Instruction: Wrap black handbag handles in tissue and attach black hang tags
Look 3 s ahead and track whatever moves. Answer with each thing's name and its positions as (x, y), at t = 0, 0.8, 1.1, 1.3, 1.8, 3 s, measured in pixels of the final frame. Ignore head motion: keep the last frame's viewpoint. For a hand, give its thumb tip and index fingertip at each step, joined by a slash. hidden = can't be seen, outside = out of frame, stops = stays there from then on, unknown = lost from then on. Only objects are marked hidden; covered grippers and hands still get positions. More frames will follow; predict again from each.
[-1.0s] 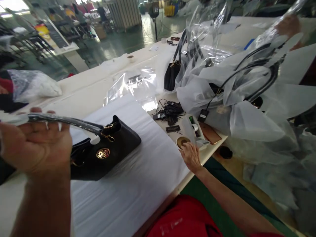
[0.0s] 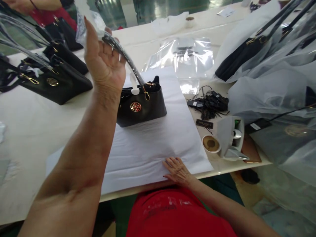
black handbag with gold emblem: (140, 107) (137, 103) (138, 99) (138, 101) (136, 104) (125, 98)
left hand: (84, 30)/(101, 29) (87, 22)/(102, 24) (93, 20)/(106, 20) (91, 25)/(108, 25) (97, 30)/(110, 28) (123, 90)/(118, 84)
right hand: (164, 176)/(163, 163) (163, 160)/(161, 163) (157, 169)/(156, 163) (162, 174)/(159, 162) (152, 176)/(158, 153) (142, 125)/(141, 128)

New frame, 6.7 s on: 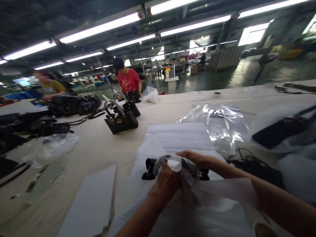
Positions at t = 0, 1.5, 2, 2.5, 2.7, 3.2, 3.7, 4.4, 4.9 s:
black handbag with gold emblem: (175, 179) (167, 178) (167, 176) (166, 175) (166, 175) (173, 177) (173, 175) (167, 176) (168, 178)
white tissue sheet: (180, 194) (185, 188) (183, 185) (182, 181) (181, 180) (170, 187) (170, 183) (176, 182) (177, 184)
left hand: (182, 177)/(182, 169) (175, 183)/(180, 184) unknown
right hand: (182, 174)/(180, 171) (274, 215)/(265, 208) outside outside outside (179, 214)/(179, 217) (174, 178)/(174, 192) (236, 232)/(231, 230) (255, 199)/(253, 194)

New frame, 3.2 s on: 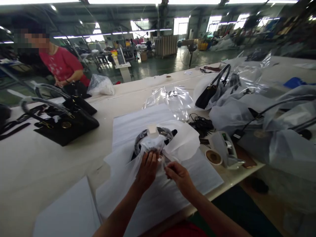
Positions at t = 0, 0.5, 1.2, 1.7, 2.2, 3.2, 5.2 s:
white tissue sheet: (153, 158) (152, 156) (157, 152) (157, 154) stops
black hang tag: (204, 142) (204, 142) (204, 142) (204, 142) (214, 143) (201, 192) (159, 179)
left hand: (154, 165)/(159, 155) (151, 165)/(156, 157) (156, 177)/(163, 173) unknown
right hand: (166, 169)/(167, 172) (154, 150)/(157, 161) (198, 161)/(196, 162) (203, 139)/(202, 138) (209, 139)/(207, 139) (204, 188)/(197, 189) (139, 153)/(139, 156)

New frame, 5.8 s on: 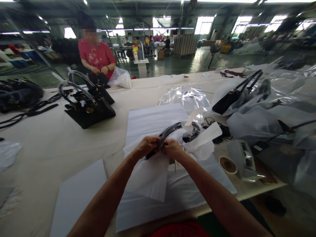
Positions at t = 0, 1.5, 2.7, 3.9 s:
black hang tag: (172, 163) (170, 163) (164, 156) (164, 153)
left hand: (160, 145)/(164, 145) (159, 164)/(160, 164) (160, 182)/(162, 171) (162, 173)/(164, 165)
right hand: (161, 148)/(157, 149) (169, 162)/(167, 150) (164, 157)/(165, 158) unknown

